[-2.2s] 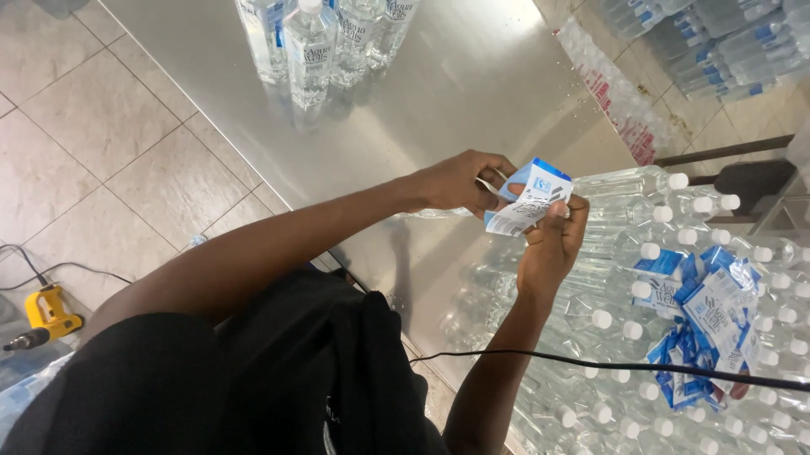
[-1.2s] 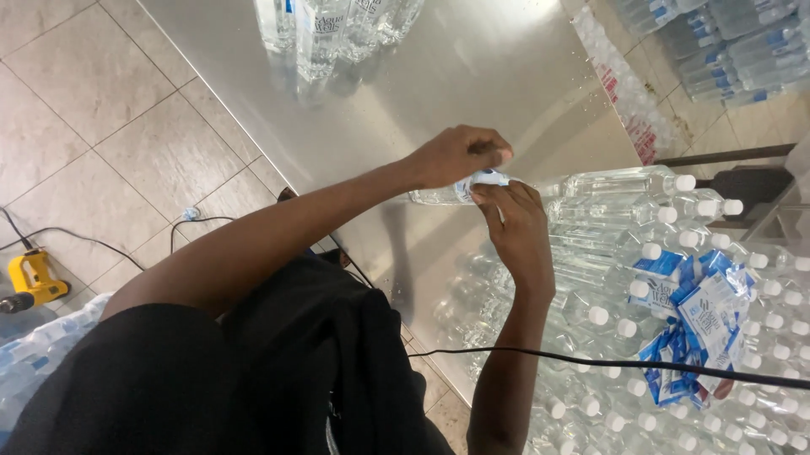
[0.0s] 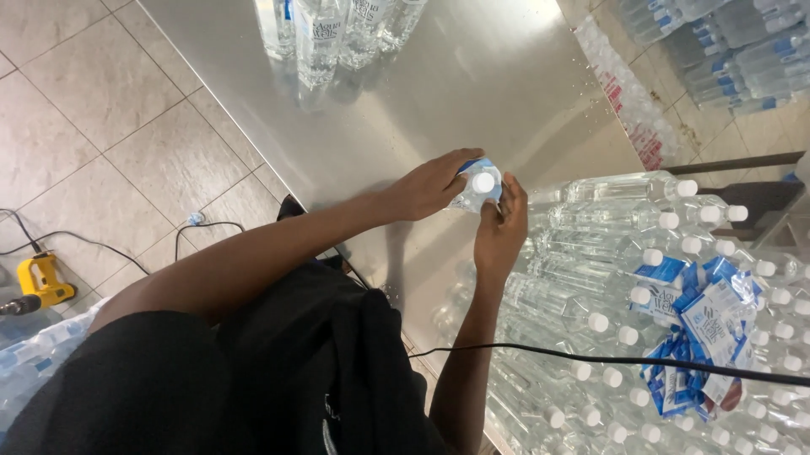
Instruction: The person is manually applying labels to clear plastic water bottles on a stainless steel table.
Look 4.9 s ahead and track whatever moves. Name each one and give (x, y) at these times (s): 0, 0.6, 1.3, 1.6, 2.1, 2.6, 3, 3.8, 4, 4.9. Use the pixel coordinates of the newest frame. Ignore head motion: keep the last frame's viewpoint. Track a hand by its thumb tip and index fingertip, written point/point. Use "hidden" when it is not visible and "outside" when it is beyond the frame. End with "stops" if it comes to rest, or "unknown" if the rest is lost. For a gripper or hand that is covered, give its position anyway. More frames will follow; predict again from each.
clear water bottle: (471, 191) (469, 190) (467, 189) (469, 188) (466, 189) (464, 188) (459, 188) (452, 182) (431, 148) hidden
blue and white sleeve label: (478, 181) (473, 185) (468, 184) (469, 186) (466, 186) (460, 186) (449, 187) (444, 182) (422, 150) hidden
left hand: (464, 171)/(479, 151) (460, 179)/(467, 157) (456, 178)/(463, 156) (459, 178)/(467, 158) (452, 173)/(461, 158) (450, 169)/(459, 154) (439, 168)/(448, 162) (439, 160)/(437, 158) (411, 131)/(408, 129) (453, 225)/(474, 214)
right hand: (492, 201)/(512, 176) (492, 200)/(502, 180) (485, 205)/(502, 185) (488, 209)/(499, 189) (484, 208)/(502, 188) (484, 209)/(497, 188) (478, 212)/(496, 191) (417, 194)/(459, 180) (397, 167)/(439, 147) (471, 281)/(489, 274)

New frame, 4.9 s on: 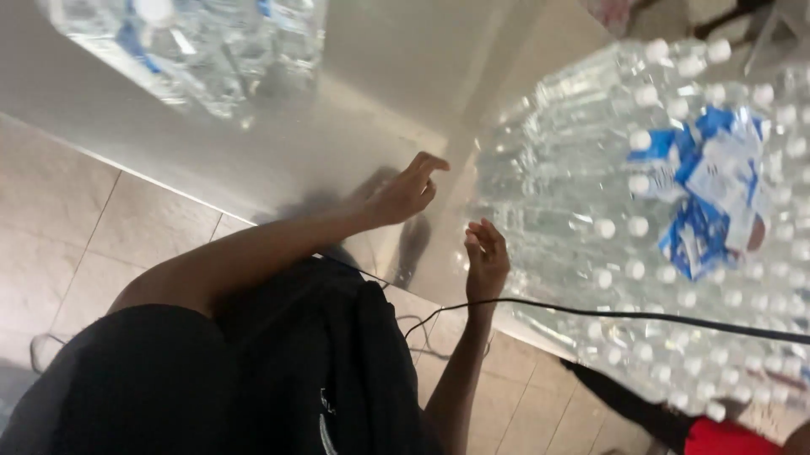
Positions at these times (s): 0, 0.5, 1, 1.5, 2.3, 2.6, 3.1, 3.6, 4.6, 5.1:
clear water bottle: hidden hidden (492, 208) (432, 238) stops
blue and white sleeve label: hidden hidden hidden (554, 125) (485, 188) (477, 210) (494, 177) (514, 167) (489, 182) (499, 164)
left hand: (431, 187)/(447, 168) (551, 243)/(582, 200) (470, 213)/(491, 157) (504, 166)/(493, 95) (486, 147)/(466, 193) (489, 130)/(481, 185) (503, 160)/(508, 144) (489, 158)/(512, 154) (481, 165)/(487, 161) (488, 165)/(489, 151)
right hand: (470, 237)/(484, 222) (620, 330)/(636, 321) (647, 166)/(649, 158) (572, 128)/(589, 106) (474, 152)/(477, 181) (526, 181)/(510, 175) (495, 171)/(519, 159) (521, 165)/(513, 165) (493, 178)/(506, 186) (516, 179)/(510, 181)

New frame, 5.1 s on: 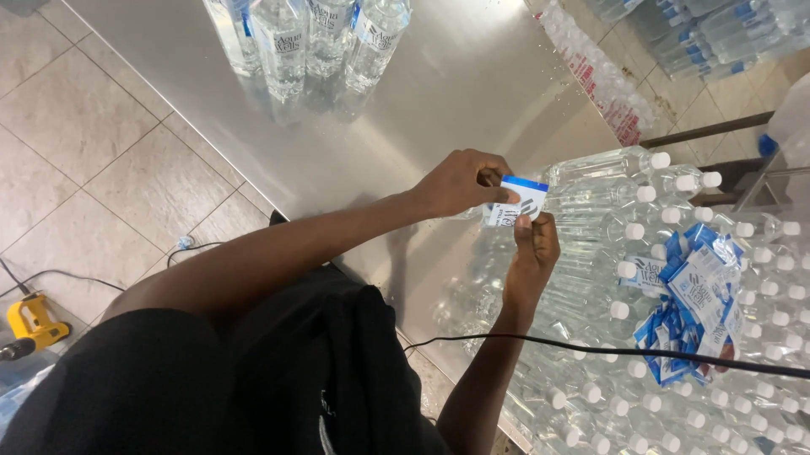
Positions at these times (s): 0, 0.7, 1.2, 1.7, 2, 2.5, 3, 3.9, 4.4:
clear water bottle: (466, 214) (466, 214) (466, 214) (466, 214) (468, 203) (475, 206) (474, 203) (459, 201) (448, 198)
blue and white sleeve label: (516, 202) (506, 214) (500, 189) (490, 190) (483, 201) (477, 206) (476, 197) (447, 199) (440, 198)
left hand: (508, 196)/(512, 187) (506, 187)/(533, 177) (483, 172)/(503, 168) (501, 188)/(508, 182) (496, 175)/(503, 177) (488, 167)/(499, 159) (465, 184)/(478, 172) (442, 175)/(457, 169) (447, 178)/(447, 180)
right hand: (527, 222)/(520, 224) (500, 240)/(513, 253) (487, 213)/(502, 214) (461, 218)/(469, 212) (455, 229)/(466, 215) (502, 214)/(501, 205) (485, 217)/(507, 196) (482, 223)/(499, 203) (416, 213)/(469, 198)

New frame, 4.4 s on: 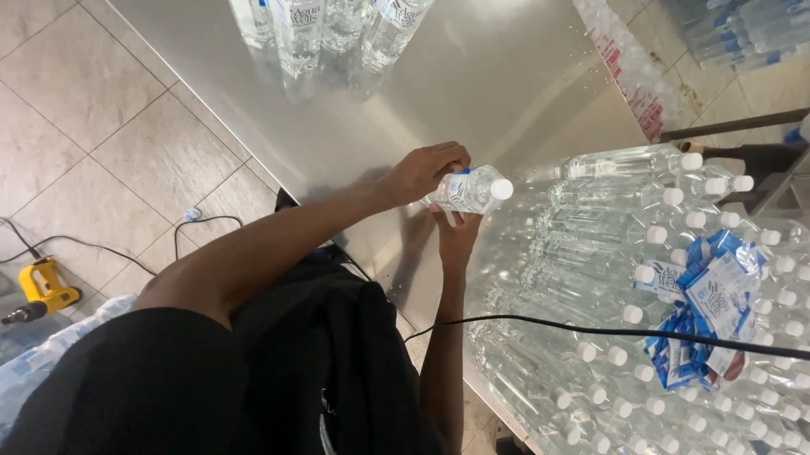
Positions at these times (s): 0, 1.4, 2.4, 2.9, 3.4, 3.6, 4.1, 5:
clear water bottle: (466, 191) hidden hidden (345, 36) stops
blue and white sleeve label: (456, 190) hidden hidden (348, 34) stops
clear water bottle: hidden hidden (583, 191) (485, 198) (481, 207) stops
blue and white sleeve label: hidden (721, 287) (721, 287) (682, 280) (685, 299) (682, 304) (577, 238) (528, 251)
left hand: (463, 167)/(463, 169) (578, 192)/(630, 179) (573, 197)/(605, 156) (473, 214)/(513, 170) (551, 184)/(566, 134) (582, 226)/(607, 186) (574, 235)/(588, 213) (548, 224)/(515, 258)
right hand: (428, 201)/(483, 187) (505, 383)/(518, 377) (709, 325)/(737, 310) (681, 295)/(714, 294) (715, 325)/(727, 308) (703, 309)/(722, 297) (626, 258)/(608, 238) (566, 235)/(546, 261)

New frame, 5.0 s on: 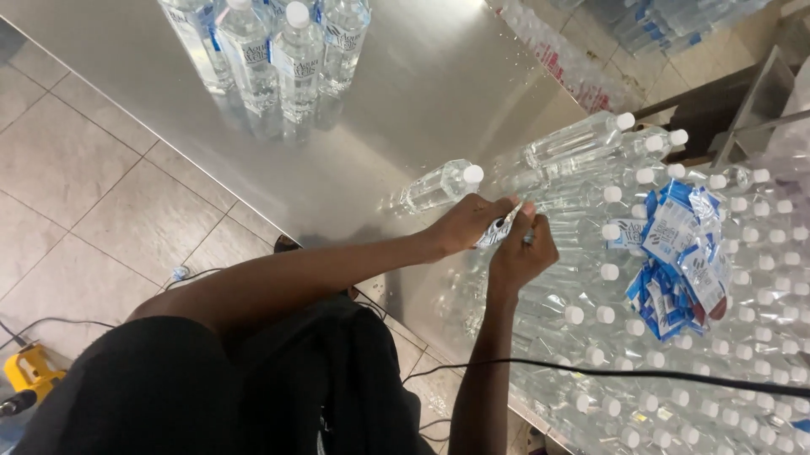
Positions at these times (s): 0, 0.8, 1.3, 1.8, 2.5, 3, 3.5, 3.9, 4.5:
clear water bottle: (430, 191) (430, 191) (430, 191) (430, 191) (457, 190) (464, 185) (456, 186) (449, 188) (449, 187)
blue and white sleeve label: (499, 229) (481, 218) (503, 199) (481, 176) (475, 180) (468, 180) (454, 185) (436, 189) (438, 190)
left hand: (511, 200)/(489, 238) (500, 174)/(501, 176) (528, 171)/(492, 181) (513, 169)/(474, 162) (472, 161)/(479, 158) (451, 179)/(471, 151) (446, 172)/(460, 156) (433, 166)/(451, 156) (435, 176)/(431, 172)
right hand: (528, 205)/(517, 235) (488, 206)/(494, 204) (557, 209)/(535, 214) (485, 188)/(495, 189) (472, 209)/(471, 195) (479, 199)/(497, 175) (475, 199)/(492, 179) (472, 204)/(490, 187) (408, 203)/(450, 183)

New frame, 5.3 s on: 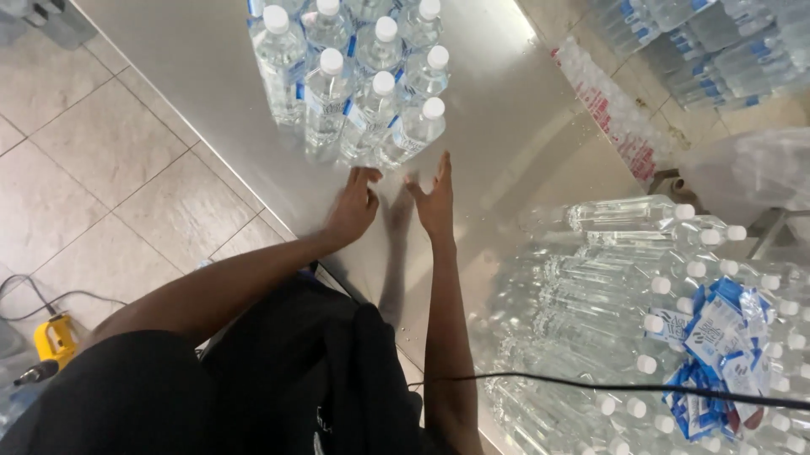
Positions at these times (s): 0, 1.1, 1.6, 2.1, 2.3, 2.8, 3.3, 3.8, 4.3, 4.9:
clear water bottle: hidden (596, 239) (513, 271) (492, 298) stops
blue and white sleeve label: hidden (761, 397) (739, 368) (673, 377) (593, 321) (517, 297) (507, 318) (522, 328) (536, 300) (556, 285)
left hand: (372, 193)/(379, 179) (597, 235)/(606, 192) (496, 280)/(525, 239) (601, 318)/(600, 300) (568, 287)/(576, 280) (519, 277)/(531, 284) (540, 277)/(528, 314) (535, 269)/(522, 303) (540, 260)/(543, 251) (582, 267)/(548, 250)
right hand: (406, 177)/(451, 150) outside (716, 387)/(733, 372) (656, 378)/(651, 363) (560, 343)/(564, 328) (570, 297)/(554, 294) (493, 308)/(488, 321) (523, 318)/(554, 311) (557, 297)/(556, 297) (535, 296)/(550, 298)

